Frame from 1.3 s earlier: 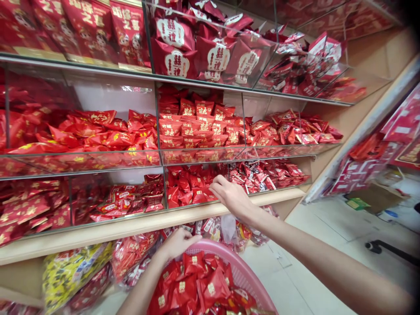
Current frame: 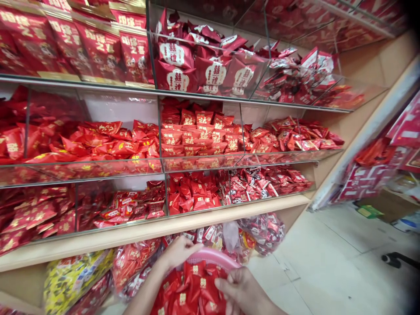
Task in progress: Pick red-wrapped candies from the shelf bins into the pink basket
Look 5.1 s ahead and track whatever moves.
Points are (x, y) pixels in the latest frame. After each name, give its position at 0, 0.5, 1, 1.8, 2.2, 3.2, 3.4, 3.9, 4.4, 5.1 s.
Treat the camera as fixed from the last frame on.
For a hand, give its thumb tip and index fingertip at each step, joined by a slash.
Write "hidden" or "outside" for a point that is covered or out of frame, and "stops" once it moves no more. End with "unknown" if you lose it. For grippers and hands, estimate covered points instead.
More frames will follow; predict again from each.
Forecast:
pink plastic basket: (198, 285) (206, 282) (203, 274) (205, 286) (203, 294) (204, 286) (206, 282) (203, 276) (207, 270) (207, 271)
red candy packet with gold label: hidden hidden (203, 186) (204, 188) (207, 255) (201, 265) stops
left hand: (202, 245)/(193, 258) (202, 245)/(193, 258) (201, 244)/(196, 255) (202, 245)/(197, 256) (196, 233)/(199, 251) (197, 235)/(195, 253) (198, 234)/(195, 253) (197, 233)/(195, 251) stops
right hand: (210, 274)/(224, 289) (210, 192)/(205, 191) (202, 194)/(196, 178) (207, 196)/(202, 183) (208, 266)/(201, 242) (199, 275)/(200, 260) (200, 238)/(199, 235) (195, 204)/(195, 195) stops

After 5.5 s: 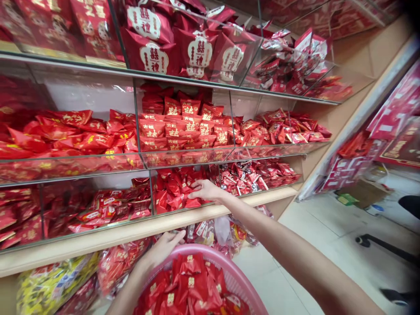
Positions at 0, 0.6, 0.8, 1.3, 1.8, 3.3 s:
pink plastic basket: (197, 285) (197, 289) (197, 290) (190, 286) (187, 283) (194, 277)
red candy packet with gold label: (193, 198) (191, 219) (178, 260) (173, 267) hidden hidden
left hand: (186, 231)/(186, 247) (186, 231)/(185, 246) (180, 227)/(186, 239) (176, 224)/(186, 245) (177, 227)/(186, 237) (176, 225)/(183, 242)
right hand: (187, 197)/(190, 189) (189, 211)/(186, 205) (176, 261)/(172, 249) (169, 287)/(165, 256) (163, 261)/(168, 242) (191, 197)/(191, 201)

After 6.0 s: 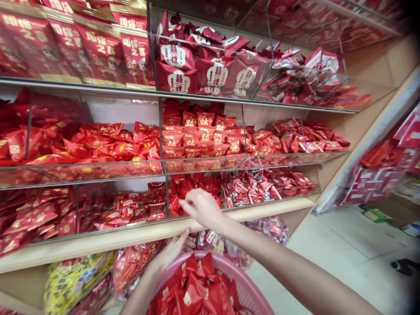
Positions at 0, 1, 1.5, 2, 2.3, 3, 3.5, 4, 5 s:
pink plastic basket: hidden (205, 288) (206, 294) (208, 296) (208, 295) (207, 297) (205, 297) (203, 294) (205, 292)
red candy packet with gold label: hidden (201, 196) (210, 240) (234, 286) (226, 284) (222, 283) (223, 282) hidden hidden
right hand: (181, 205)/(186, 211) (209, 187)/(211, 193) (213, 220)/(215, 225) (222, 267)/(229, 268) (218, 264)/(221, 267) (216, 258)/(217, 264) (228, 298)/(215, 258) (240, 303)/(223, 267) (174, 198)/(179, 204)

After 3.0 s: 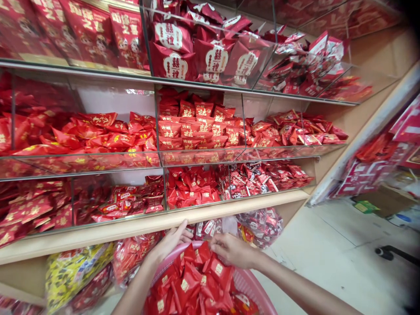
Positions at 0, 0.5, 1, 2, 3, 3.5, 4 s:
pink plastic basket: (205, 283) (203, 283) (201, 281) (203, 278) (205, 296) outside outside
red candy packet with gold label: hidden hidden hidden (174, 198) (203, 257) (175, 312) outside
left hand: (187, 221)/(192, 237) (186, 221)/(192, 237) (187, 221)/(192, 237) (187, 220)/(192, 237) (195, 228)/(197, 243) (171, 307)/(173, 263) outside/(158, 302)
right hand: (213, 248)/(214, 253) (225, 284)/(212, 247) (236, 288)/(220, 256) (172, 191)/(177, 196) (199, 237)/(203, 243) (161, 288)/(166, 286) (173, 309)/(171, 299)

